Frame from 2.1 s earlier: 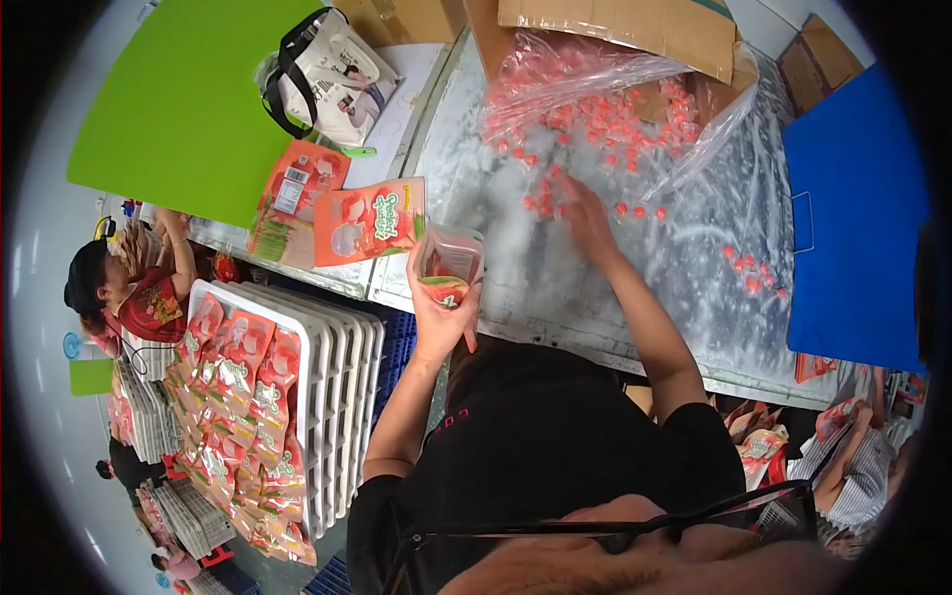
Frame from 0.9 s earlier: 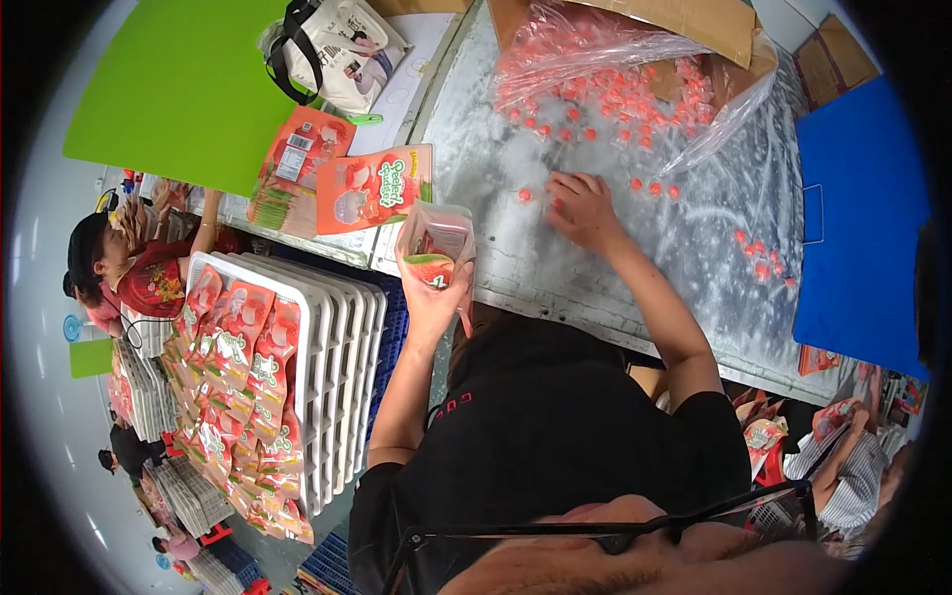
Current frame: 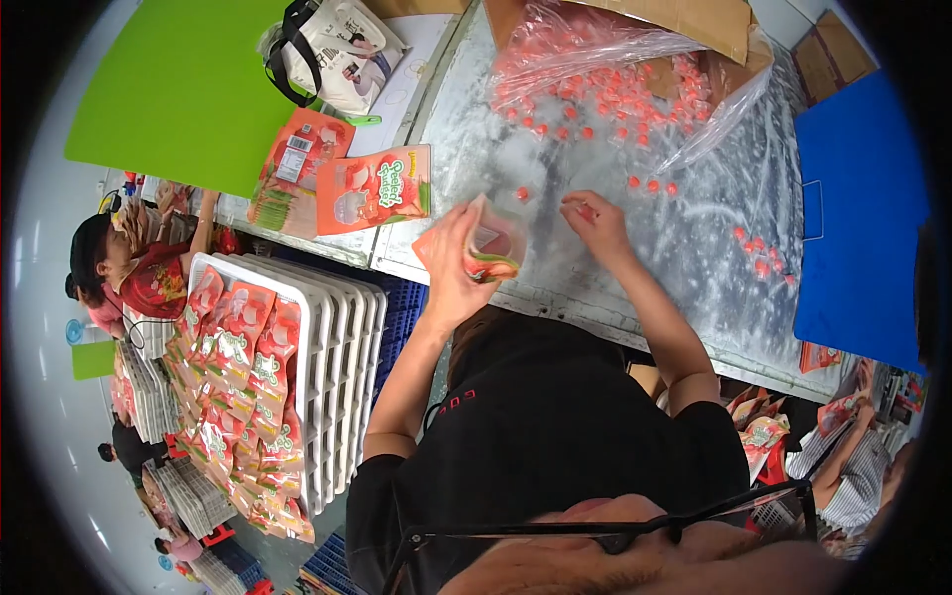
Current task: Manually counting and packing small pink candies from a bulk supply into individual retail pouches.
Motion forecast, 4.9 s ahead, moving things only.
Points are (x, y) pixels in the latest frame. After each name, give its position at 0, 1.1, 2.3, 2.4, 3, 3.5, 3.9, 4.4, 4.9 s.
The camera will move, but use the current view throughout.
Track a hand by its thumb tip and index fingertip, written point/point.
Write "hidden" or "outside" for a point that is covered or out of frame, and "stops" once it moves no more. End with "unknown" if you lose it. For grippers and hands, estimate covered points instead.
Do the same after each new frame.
red candy pouch: (483, 247) (462, 242) (470, 268) (462, 257) (484, 289) (445, 239) (494, 238) (496, 221) (491, 254)
handful of pink candies: (562, 131) (556, 123) (539, 211) (539, 213) (570, 186) (574, 180) (511, 206) hidden hidden
left hand: (507, 271)/(474, 208) (481, 260)/(434, 208) (495, 276)/(438, 225) (492, 266)/(436, 219) (517, 321)/(451, 248) (479, 262)/(434, 186) (524, 266)/(472, 192) (531, 243)/(460, 185) (496, 277)/(483, 203)
right hand: (563, 216)/(565, 198) (529, 138)/(537, 108) (524, 224)/(517, 207) (527, 224)/(520, 208) (562, 170)/(554, 163) (583, 149)/(568, 141) (529, 178)/(511, 158) (514, 206)/(502, 177) (518, 261)/(515, 256)

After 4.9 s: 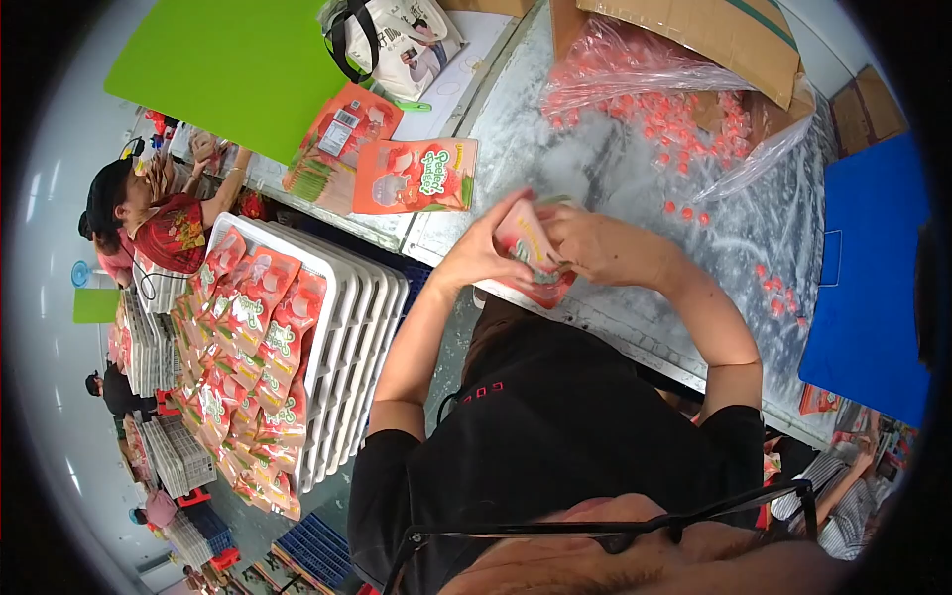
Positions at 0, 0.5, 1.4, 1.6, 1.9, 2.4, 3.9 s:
red candy pouch: (534, 253) (536, 275) (545, 267) (547, 261) (545, 266) (543, 246) (231, 275)
left hand: (530, 277)/(527, 204) (545, 280)/(551, 251) (530, 244)/(532, 228) (533, 243)/(536, 229) (527, 232)/(531, 227) (583, 284)/(561, 227) (260, 214)/(244, 213)
right hand: (556, 265)/(554, 259) (574, 273)/(563, 265) (570, 238)/(567, 234) (571, 233)/(567, 228) (559, 229)/(553, 226) (565, 214)/(558, 211) (700, 153)/(715, 138)

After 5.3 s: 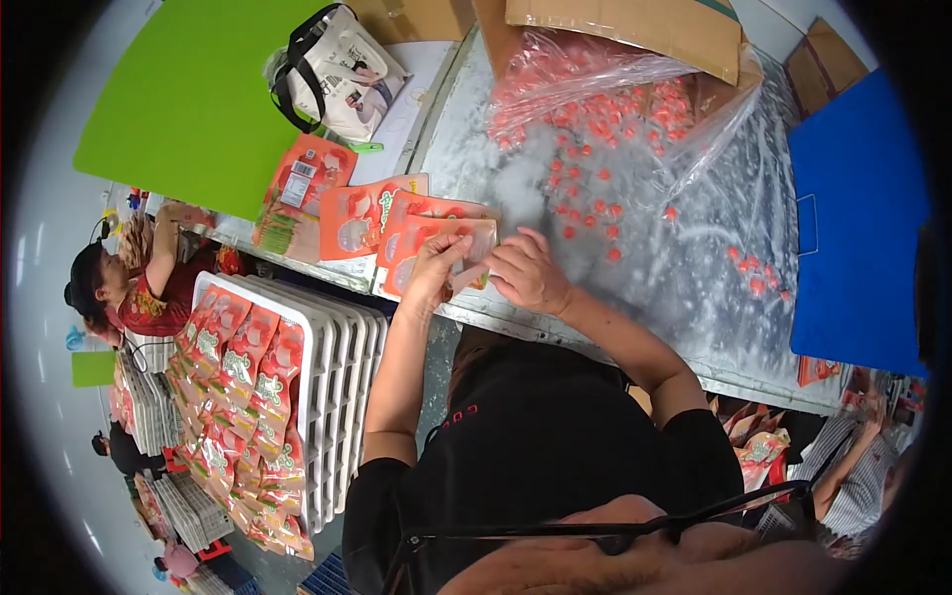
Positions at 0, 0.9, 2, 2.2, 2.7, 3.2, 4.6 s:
red candy pouch: (437, 254) (491, 315) (491, 327) (488, 331) (481, 328) (477, 327) (465, 288)
red candy pouch: (424, 210) (416, 226) (400, 221) stops
red candy pouch: (364, 217) (343, 223) stops
handful of pink candies: (592, 223) (592, 223) (592, 224) (574, 251) (563, 274) (573, 281) (554, 264)
left hand: (470, 238)/(470, 246) (462, 253)/(450, 214) (492, 342)/(503, 276) (486, 344)/(490, 273) (480, 342)/(485, 272) (475, 339)/(475, 270) (478, 311)/(481, 249)
right hand: (498, 278)/(487, 255) (518, 350)/(508, 332) (552, 262)/(551, 223) (568, 274)/(563, 239) (579, 279)/(573, 261) (594, 252)/(586, 232) (538, 272)/(539, 265)

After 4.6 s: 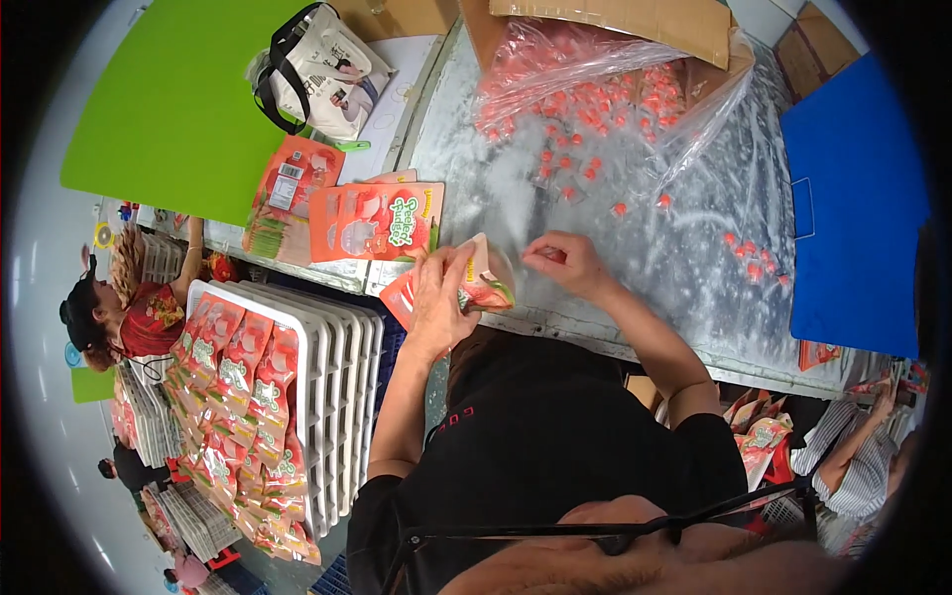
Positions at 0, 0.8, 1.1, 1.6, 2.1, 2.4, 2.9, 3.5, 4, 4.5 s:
red candy pouch: (458, 284) (493, 273) (479, 270) (458, 274) (450, 272) (443, 274) (458, 280) (494, 265) (504, 271) (487, 265)
handful of pink candies: (547, 256) (501, 249) hidden hidden hidden hidden hidden hidden hidden hidden
handful of pink candies: (565, 165) (565, 165) (567, 165) (560, 219) (564, 220) (559, 231) (534, 227) (570, 232) hidden hidden
left hand: (473, 307)/(472, 244) (503, 289)/(477, 229) (489, 283)/(451, 230) (471, 291)/(427, 240) (461, 294)/(417, 244) (458, 293)/(413, 246) (474, 297)/(428, 241) (506, 294)/(486, 232) (518, 290)/(500, 223) (498, 291)/(464, 226)
right hand: (532, 264)/(532, 257) (517, 220)/(504, 219) (544, 184)/(548, 158) (562, 236)/(569, 196) (565, 229)/(571, 197) (576, 231)/(581, 203) (527, 253)/(520, 215) (552, 224)/(560, 224) (509, 242)/(510, 230) (554, 156)/(559, 135)

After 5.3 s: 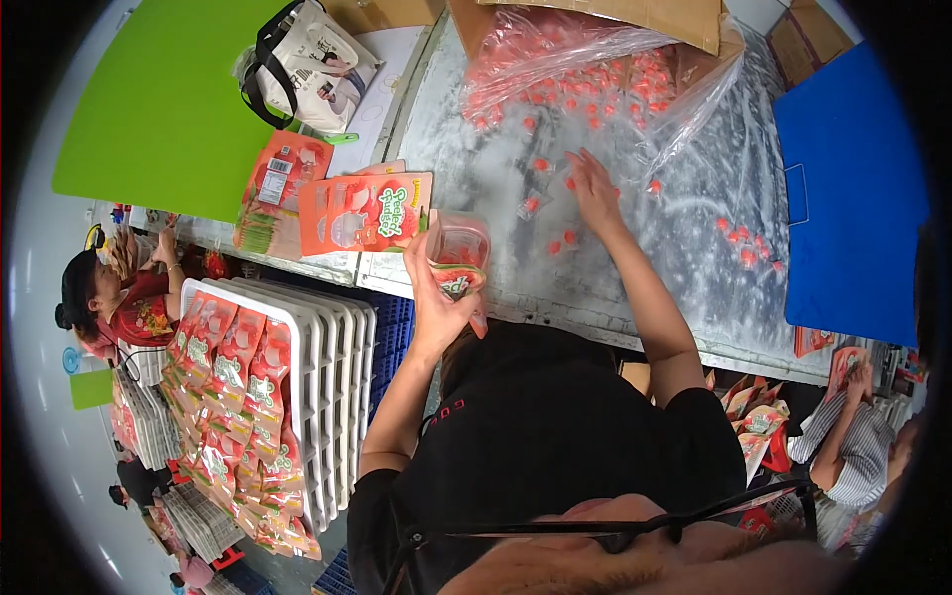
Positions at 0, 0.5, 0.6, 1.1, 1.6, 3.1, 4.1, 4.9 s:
red candy pouch: (458, 265) (454, 263) (451, 264) (478, 253) (497, 244) (479, 281) (502, 277) (498, 247)
handful of pink candies: (556, 201) (552, 207) (548, 209) (554, 235) (507, 222) hidden hidden hidden
left hand: (471, 288)/(432, 228) (466, 287)/(425, 229) (466, 286)/(424, 229) (496, 268)/(455, 217) (521, 263)/(495, 201) (483, 273)/(484, 246) (481, 243)/(488, 239) (550, 280)/(521, 222)
right hand: (577, 168)/(570, 153) (549, 188)/(538, 166) (543, 203)/(533, 178) (542, 237)/(546, 227) (493, 210)/(508, 200) (511, 276)/(494, 258) (511, 238)/(502, 230) (524, 217)/(518, 210)

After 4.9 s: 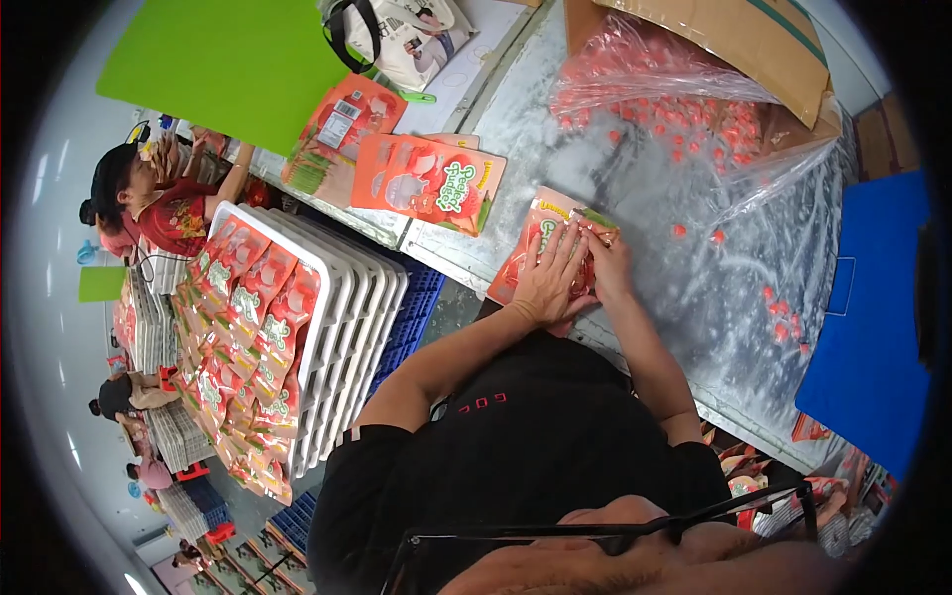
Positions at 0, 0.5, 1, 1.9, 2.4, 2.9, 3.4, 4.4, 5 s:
red candy pouch: (553, 253) (544, 267) (276, 272) (257, 287) hidden hidden hidden hidden hidden
red candy pouch: (442, 181) (442, 181) (442, 181) (442, 181) (437, 185) (514, 251) (523, 278) (540, 328) (504, 276)
handful of pink candies: hidden hidden hidden (710, 136) (644, 196) (634, 209) (634, 209) (634, 209) (609, 186)
left hand: (594, 300)/(583, 236) (530, 226)/(537, 234) (248, 303)/(250, 295) (307, 249)/(292, 238) (479, 201)/(471, 195) (557, 262)/(543, 266) (560, 278)/(546, 281) (531, 347)/(552, 307) (507, 294)/(507, 249)
right hand: (585, 230)/(582, 222) (583, 230)/(580, 226) (579, 204)/(566, 196) (700, 139)/(717, 123) (654, 193)/(653, 172) (573, 283)/(567, 261) (540, 329)/(543, 309) (650, 256)/(655, 226) (578, 219)/(584, 172)

